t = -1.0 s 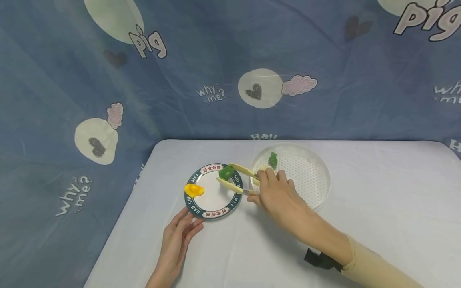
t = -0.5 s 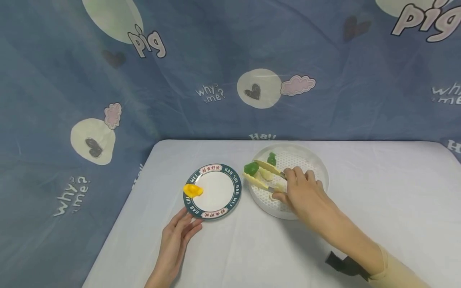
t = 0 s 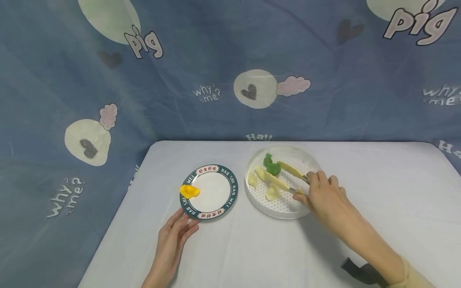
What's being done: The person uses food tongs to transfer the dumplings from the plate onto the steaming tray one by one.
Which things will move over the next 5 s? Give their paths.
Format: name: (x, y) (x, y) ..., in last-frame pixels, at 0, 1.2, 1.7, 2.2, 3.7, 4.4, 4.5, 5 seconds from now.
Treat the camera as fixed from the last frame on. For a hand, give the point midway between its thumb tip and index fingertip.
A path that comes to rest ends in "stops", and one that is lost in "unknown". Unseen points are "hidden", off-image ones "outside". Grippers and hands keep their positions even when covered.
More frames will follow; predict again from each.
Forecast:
pale yellow food tongs: (290, 179) (295, 178) (286, 174) (253, 177) (205, 196) (206, 196) (207, 195) (217, 193)
orange-yellow dumpling: (189, 191) (189, 191) (189, 191) (189, 191) (189, 191) (192, 189) (193, 190) (203, 187)
right hand: (294, 187) (299, 183) (292, 179) (257, 181) (208, 199) (210, 201) (210, 201) (221, 199)

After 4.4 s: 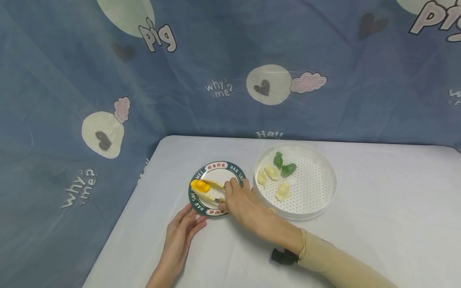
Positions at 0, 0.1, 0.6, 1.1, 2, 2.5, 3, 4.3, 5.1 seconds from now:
pale yellow food tongs: (215, 193) (216, 192) (226, 191) (251, 184) (302, 183) (313, 187) (315, 192) (281, 190) (236, 196)
orange-yellow dumpling: (200, 186) (201, 186) (212, 183) (234, 174) (286, 170) (298, 175) (300, 179) stops
right hand: (218, 199) (219, 198) (230, 197) (255, 194) (307, 193) (319, 197) (320, 199) (284, 197) (237, 200)

